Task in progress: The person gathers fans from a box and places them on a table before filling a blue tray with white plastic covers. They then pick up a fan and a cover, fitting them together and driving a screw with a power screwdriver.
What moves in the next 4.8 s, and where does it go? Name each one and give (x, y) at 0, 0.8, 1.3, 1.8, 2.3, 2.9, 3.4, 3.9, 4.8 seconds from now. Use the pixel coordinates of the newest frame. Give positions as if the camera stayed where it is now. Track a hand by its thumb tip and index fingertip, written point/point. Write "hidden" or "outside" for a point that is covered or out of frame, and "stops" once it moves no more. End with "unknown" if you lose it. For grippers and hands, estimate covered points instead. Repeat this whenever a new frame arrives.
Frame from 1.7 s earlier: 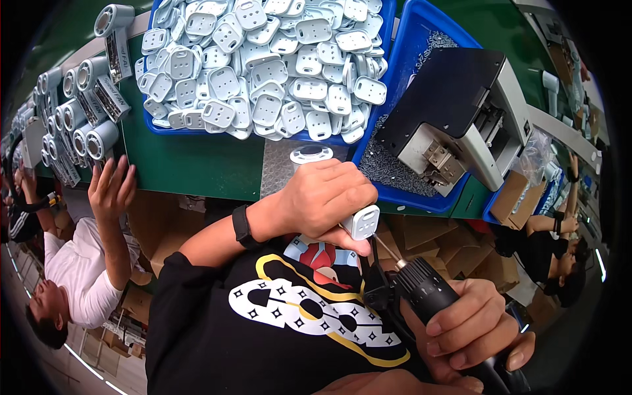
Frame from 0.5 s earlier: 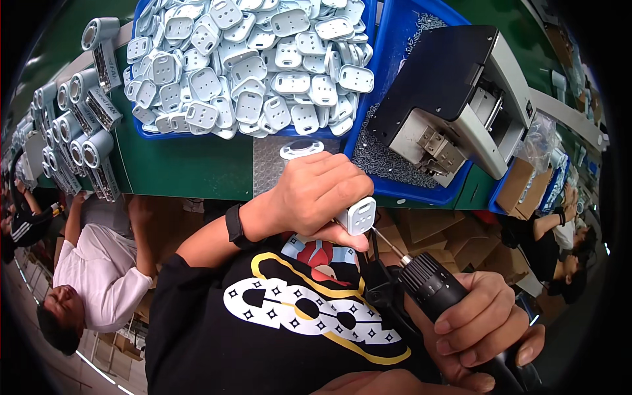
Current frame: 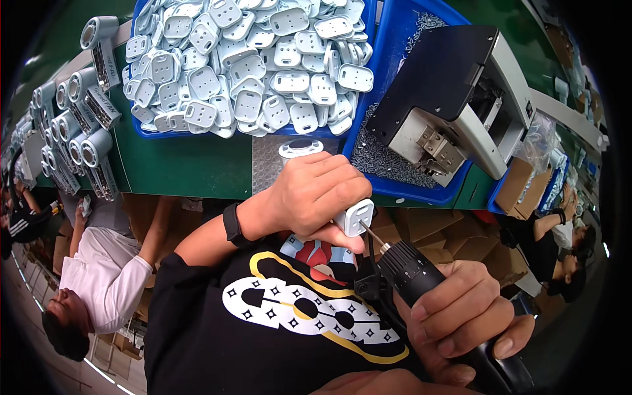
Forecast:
black power screwdriver: (446, 308) (443, 317) (448, 385) (286, 69) (248, 116) (395, 336) (488, 316) (430, 356) (496, 265)
pale blue handheld fan: (327, 183) (331, 184) (321, 171) hidden (539, 35) stops
pale blue handheld fan: (100, 162) (100, 162) (100, 162) (100, 162) (98, 168) (243, 233) (320, 191) (319, 196) (327, 203)
white plastic cover: (359, 217) (361, 223) (377, 275) hidden hidden hidden hidden hidden hidden
white plastic cover: hidden hidden hidden hidden hidden (320, 313) (349, 239) (344, 238) (356, 242)
left hand: (366, 247)/(365, 191) (366, 257)/(365, 194) (376, 297)/(384, 248) unknown
right hand: (459, 391)/(506, 358) (444, 393)/(489, 356) outside/(486, 390) (281, 104)/(329, 68) (249, 149)/(273, 103) (328, 311)/(374, 287) (481, 288)/(522, 274) outside/(484, 387) (501, 242)/(531, 231)

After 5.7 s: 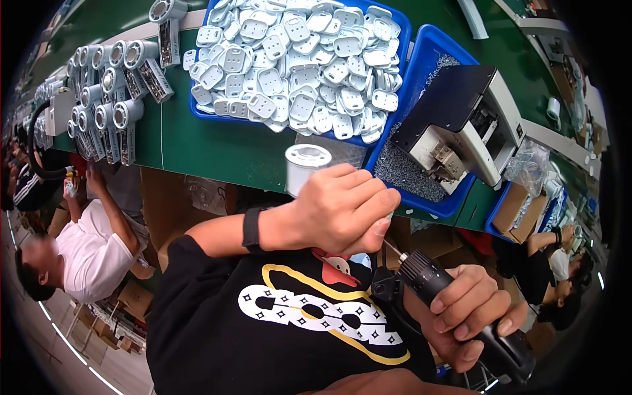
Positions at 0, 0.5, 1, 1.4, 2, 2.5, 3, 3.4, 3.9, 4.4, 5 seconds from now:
black power screwdriver: (462, 310) (365, 79) (390, 98) (432, 191) (414, 295) (499, 253) (443, 275) (495, 257) (456, 273) (457, 283) (337, 96)
pale blue handheld fan: (336, 190) outside outside stops
pale blue handheld fan: (126, 128) (126, 128) (126, 128) (160, 179) (348, 197) (350, 189) (349, 187) (349, 189) (348, 188) (349, 197) outside
white plastic cover: hidden hidden hidden hidden (374, 227) (377, 212) (374, 211) (377, 212) (376, 209) (376, 221) hidden
left hand: (388, 213)/(385, 196) outside (139, 133)/(123, 129) (153, 194)/(141, 171) (380, 228)/(378, 209) (384, 199)/(378, 198) (380, 199)/(371, 197) (382, 200)/(373, 200) (380, 192)/(371, 197) (383, 210)/(367, 210) outside
right hand: (469, 350)/(509, 321) (360, 95)/(391, 85) (388, 107)/(410, 90) (391, 177)/(424, 159) (376, 263)/(417, 256) (499, 248)/(519, 234) (436, 330)/(487, 295) (506, 248)/(530, 233) (472, 331)/(510, 295) (453, 339)/(497, 301) (332, 110)/(354, 81)

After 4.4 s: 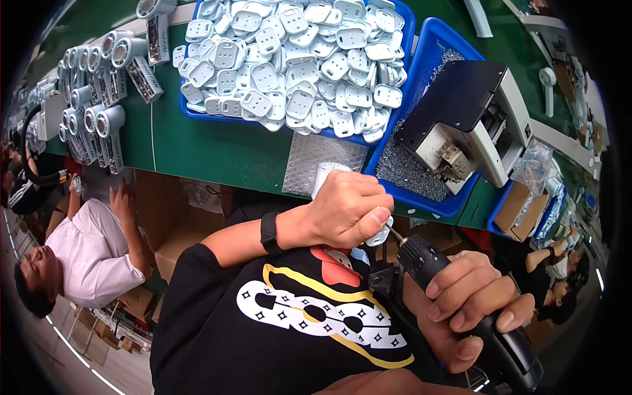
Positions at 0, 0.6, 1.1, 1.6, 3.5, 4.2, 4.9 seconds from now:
black power screwdriver: (466, 304) (334, 97) (379, 101) (441, 250) (520, 249) (469, 279) (512, 223)
pale blue handheld fan: (348, 199) outside (543, 90) stops
pale blue handheld fan: (137, 68) (137, 68) (125, 70) (153, 186) (349, 186) (352, 186) (353, 183)
white plastic cover: hidden hidden hidden (350, 261) (387, 213) (383, 212) (387, 209)
left hand: (386, 219)/(369, 217) outside (114, 96)/(95, 100) (129, 242)/(103, 189) (392, 199)/(390, 197) stops
right hand: (460, 360)/(504, 322) (329, 112)/(352, 80) (350, 126)/(389, 84) (370, 263)/(415, 188) (532, 246)/(547, 227) (465, 353)/(511, 296) (525, 244)/(534, 208)

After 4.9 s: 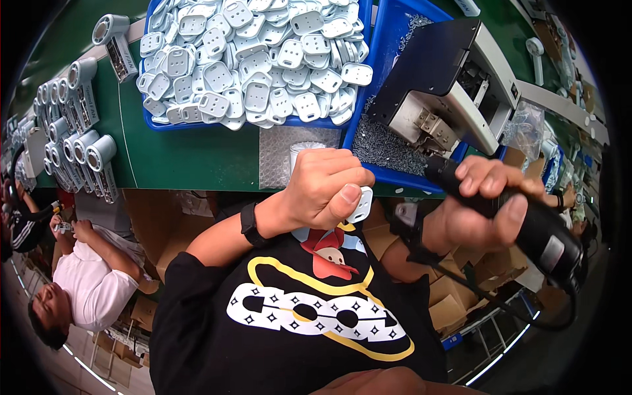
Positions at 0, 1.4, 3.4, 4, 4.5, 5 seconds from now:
black power screwdriver: (509, 212) (313, 94) (466, 310) (431, 303) (499, 220) (440, 298)
pale blue handheld fan: (328, 176) outside hidden hidden hidden hidden
pale blue handheld fan: (116, 45) (116, 45) (327, 180) (323, 179) (327, 179) (317, 181)
left hand: (361, 189)/(361, 187) outside (354, 194)/(357, 188) (353, 197)/(353, 190) (358, 199)/(358, 194) (355, 198)/(352, 193)
right hand: (526, 239)/(536, 192) (302, 129)/(333, 83) (483, 340)/(522, 298) (420, 371)/(477, 327) (515, 221)/(529, 194) (447, 371)/(495, 321)

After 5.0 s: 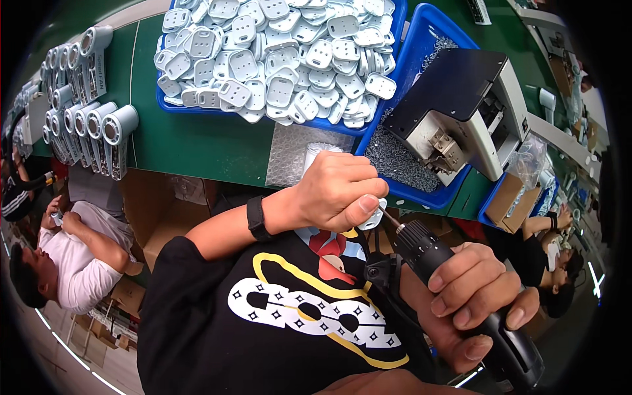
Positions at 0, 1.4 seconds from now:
black power screwdriver: (466, 294) (311, 97)
right hand: (472, 360)/(514, 312) (298, 134)/(321, 82)

